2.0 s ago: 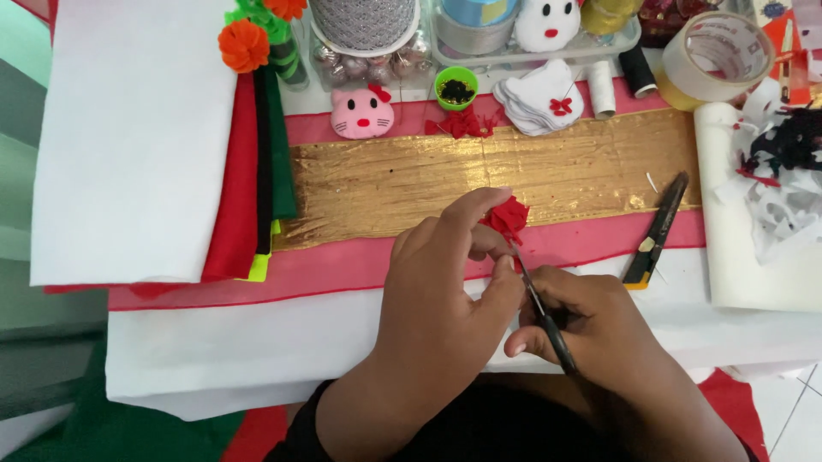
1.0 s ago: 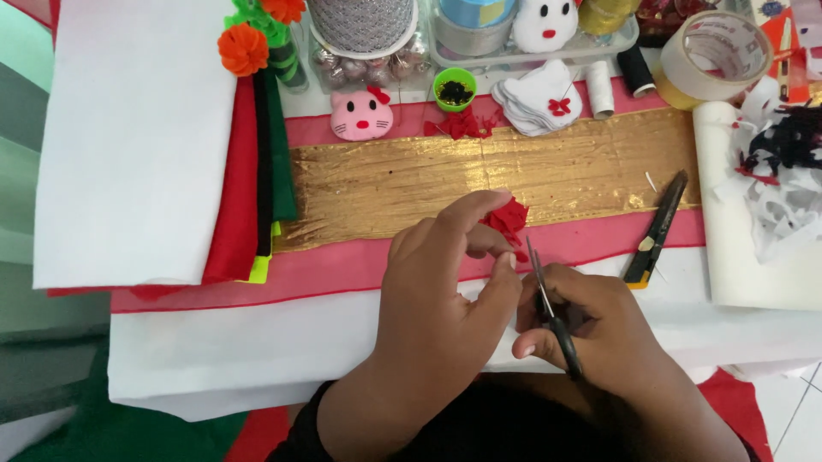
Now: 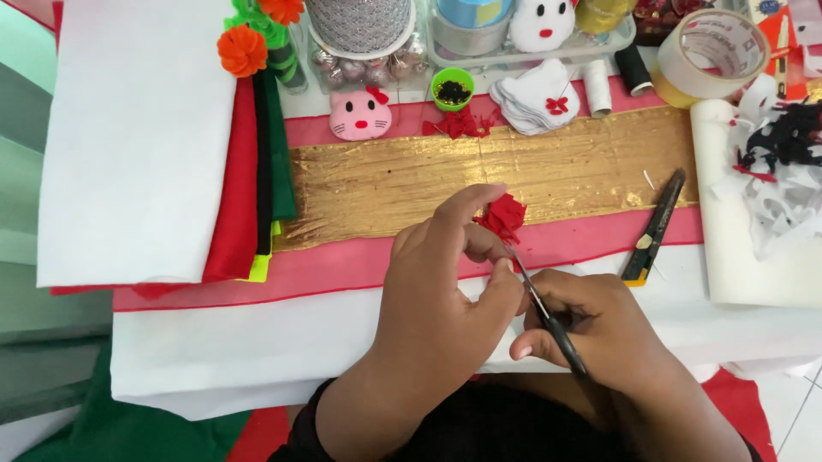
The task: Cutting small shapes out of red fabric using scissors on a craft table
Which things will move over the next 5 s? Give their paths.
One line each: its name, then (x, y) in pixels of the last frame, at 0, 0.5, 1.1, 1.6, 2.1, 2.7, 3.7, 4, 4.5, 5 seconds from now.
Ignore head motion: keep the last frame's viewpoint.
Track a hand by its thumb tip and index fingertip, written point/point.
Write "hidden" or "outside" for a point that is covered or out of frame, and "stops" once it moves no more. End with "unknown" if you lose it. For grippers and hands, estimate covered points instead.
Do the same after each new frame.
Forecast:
black-handled scissors: (539, 305) (543, 300) (545, 301) (543, 303) (544, 301) (555, 295) (621, 282) (625, 284) (631, 289) (606, 297)
tiny red felt piece: (512, 262) (528, 261) (523, 266) (521, 267) (529, 268) (519, 263) (543, 287) (543, 290) stops
left hand: (500, 269)/(500, 195) (519, 266)/(502, 196) (508, 272)/(505, 195) (507, 273)/(508, 195) (521, 272)/(508, 196) (507, 271)/(503, 195) (538, 299)/(542, 216) (526, 294)/(542, 216) (530, 303)/(548, 221) (527, 302)/(542, 220)
right hand: (509, 351)/(519, 317) (509, 341)/(522, 307) (524, 350)/(528, 321) (521, 352)/(527, 322) (516, 347)/(529, 321) (519, 332)/(529, 304) (556, 288)/(588, 272) (559, 291)/(592, 277) (561, 293)/(598, 281) (550, 298)/(575, 287)

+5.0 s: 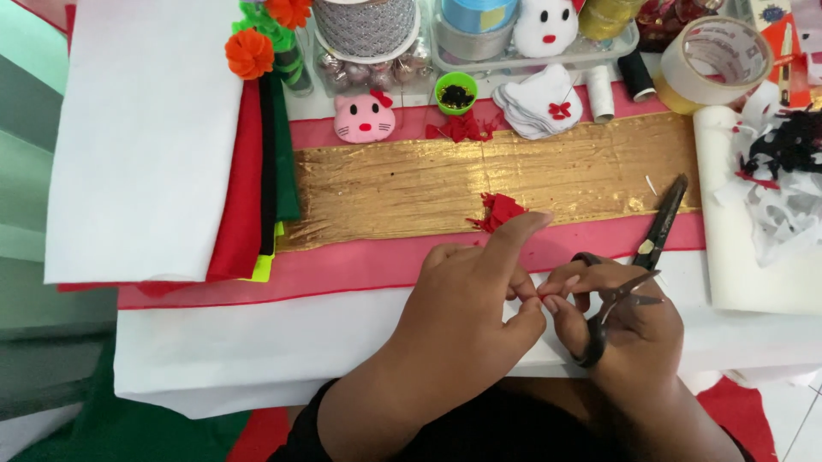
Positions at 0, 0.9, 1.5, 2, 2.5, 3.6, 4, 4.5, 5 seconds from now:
black-handled scissors: (609, 302) (575, 304) (550, 303) (548, 306) (550, 303) (548, 305) (549, 308) (556, 317) (554, 316)
tiny red felt piece: (541, 298) (530, 263) (536, 271) (537, 274) (538, 275) (529, 270) (527, 280) stops
left hand: (530, 305)/(545, 224) (514, 267)/(513, 205) (519, 274)/(521, 219) (523, 277)/(521, 217) (522, 277)/(521, 215) (515, 276)/(512, 208) (519, 287)/(505, 203) (521, 297)/(503, 200) (518, 294)/(504, 202)
right hand: (552, 302)/(577, 291) (533, 339)/(537, 299) (524, 356)/(534, 315) (527, 362)/(528, 323) (521, 355)/(547, 329) (510, 346)/(535, 318) (526, 359)/(538, 333) (550, 375)/(539, 341) (545, 373)/(540, 340)

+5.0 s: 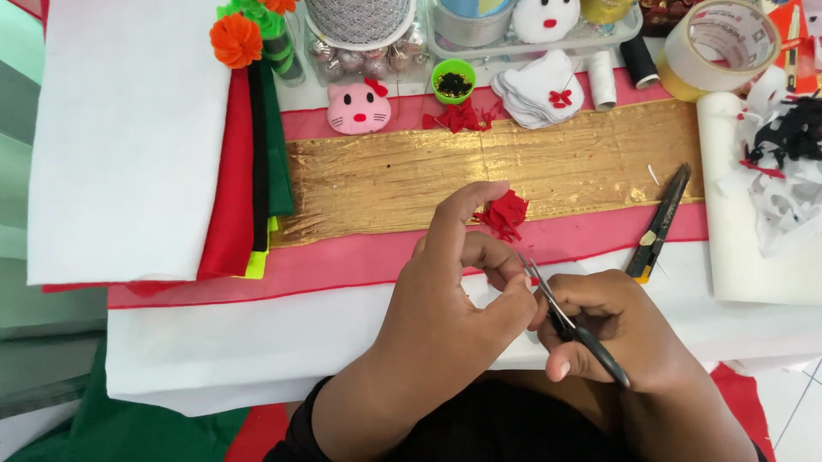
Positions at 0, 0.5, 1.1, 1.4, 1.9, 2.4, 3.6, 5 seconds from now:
black-handled scissors: (557, 311) (555, 310) (549, 306) (553, 309) (549, 307) (552, 310) (563, 301) (642, 276)
left hand: (521, 289)/(506, 193) (521, 292)/(507, 196) (518, 292)/(505, 193) (514, 286)/(504, 190) (512, 291)/(503, 193) (508, 286)/(502, 193) (511, 278)/(499, 191) (523, 283)/(535, 212)
right hand: (549, 369)/(542, 334) (546, 367)/(541, 334) (532, 361)/(537, 327) (544, 367)/(539, 331) (531, 362)/(534, 330) (538, 364)/(538, 329) (540, 349)/(534, 315) (573, 278)/(608, 264)

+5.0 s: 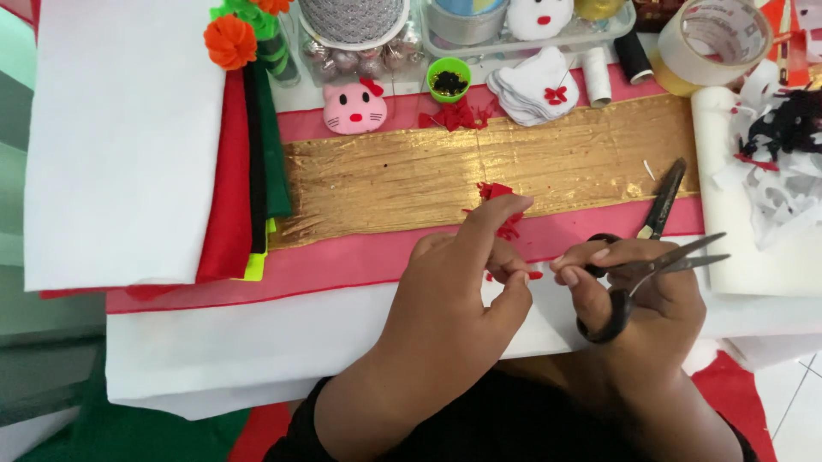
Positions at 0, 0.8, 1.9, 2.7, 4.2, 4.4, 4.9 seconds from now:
black-handled scissors: (638, 272) (598, 269) (632, 69) (738, 133) (681, 243) (651, 231) (638, 230)
tiny red felt piece: (534, 275) (530, 279) (571, 96) (614, 169) (568, 236) (551, 231) (563, 246)
left hand: (520, 281)/(531, 211) (517, 290)/(531, 214) (563, 259)/(576, 220) (644, 331)/(657, 307) (561, 239)/(562, 230) (541, 232)/(543, 231) (551, 254)/(553, 257)
right hand: (570, 276)/(604, 261) (541, 283)/(561, 269) (577, 95)/(599, 75) (627, 169)/(676, 138) (572, 243)/(623, 229) (556, 244)/(597, 224) (568, 250)/(597, 228)

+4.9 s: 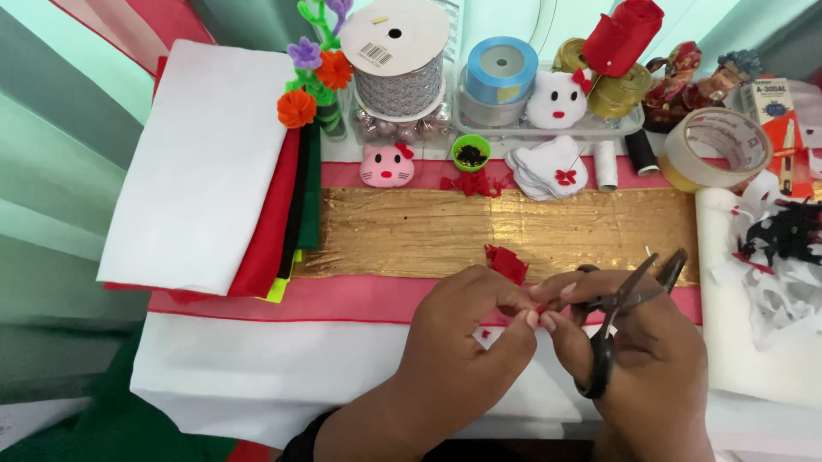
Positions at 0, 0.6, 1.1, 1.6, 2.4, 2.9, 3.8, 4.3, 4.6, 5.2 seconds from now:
black-handled scissors: (609, 308) (632, 303) (643, 297) (635, 296) (622, 291) (579, 373) (567, 365) (563, 363) (565, 364) (567, 369)
tiny red felt piece: (541, 312) (546, 308) (552, 300) (540, 306) (541, 300) (526, 313) (526, 313) (525, 316) (525, 317) (528, 323)
left hand: (529, 317)/(529, 320) (532, 308)/(533, 308) (540, 313)/(539, 302) (528, 312)/(525, 311) (532, 308)/(538, 297) (519, 318)/(510, 319) (517, 315)/(509, 319) (518, 321)/(513, 323) stops
right hand: (547, 317)/(573, 300) (554, 304)/(592, 295) (559, 296)/(603, 287) (558, 311)/(595, 286) (552, 301)/(582, 286) (533, 416)/(545, 369) (531, 408)/(541, 371) (531, 408)/(542, 375) (532, 406)/(545, 372) (548, 421)/(544, 381)

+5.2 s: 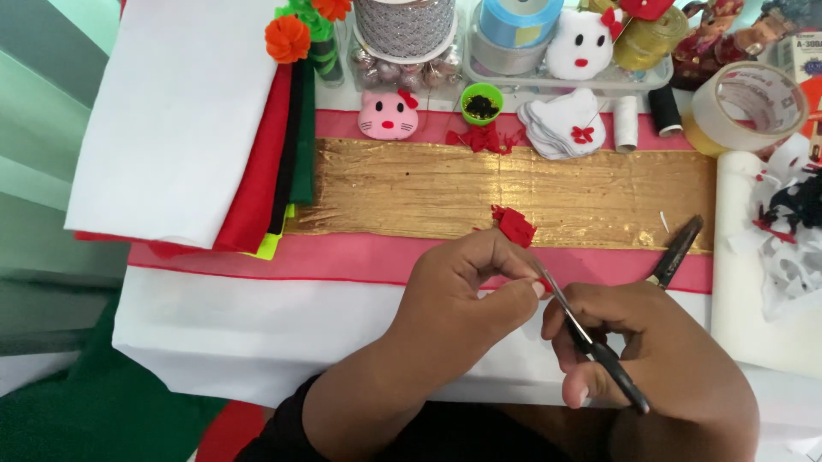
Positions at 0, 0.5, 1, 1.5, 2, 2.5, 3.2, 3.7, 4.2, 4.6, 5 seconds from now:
black-handled scissors: (583, 335) (583, 332) (670, 261) (683, 262) (679, 255) (664, 251) (696, 255) (664, 275) (667, 274) (650, 271) (561, 293)
tiny red felt piece: (546, 286) (547, 285) (573, 281) (578, 280) (583, 279) (595, 288) (590, 267) (575, 275) (575, 275) (558, 255) (536, 246)
left hand: (535, 290)/(529, 291) (534, 287)/(531, 289) (560, 280)/(563, 270) (570, 282)/(573, 275) (566, 281)/(578, 276) (586, 284)/(588, 292) (560, 274)/(570, 251) (559, 279)/(567, 264) (561, 280)/(562, 273) (547, 260)/(542, 261) (523, 252)/(522, 254)
right hand: (563, 388)/(555, 347) (549, 382)/(554, 340) (575, 288)/(606, 261) (579, 281)/(616, 261) (588, 278)/(621, 259) (595, 279)/(610, 250) (598, 272)/(645, 251) (577, 275)/(620, 264) (585, 274)/(625, 263) (572, 273)/(604, 267) (510, 329)/(530, 289)

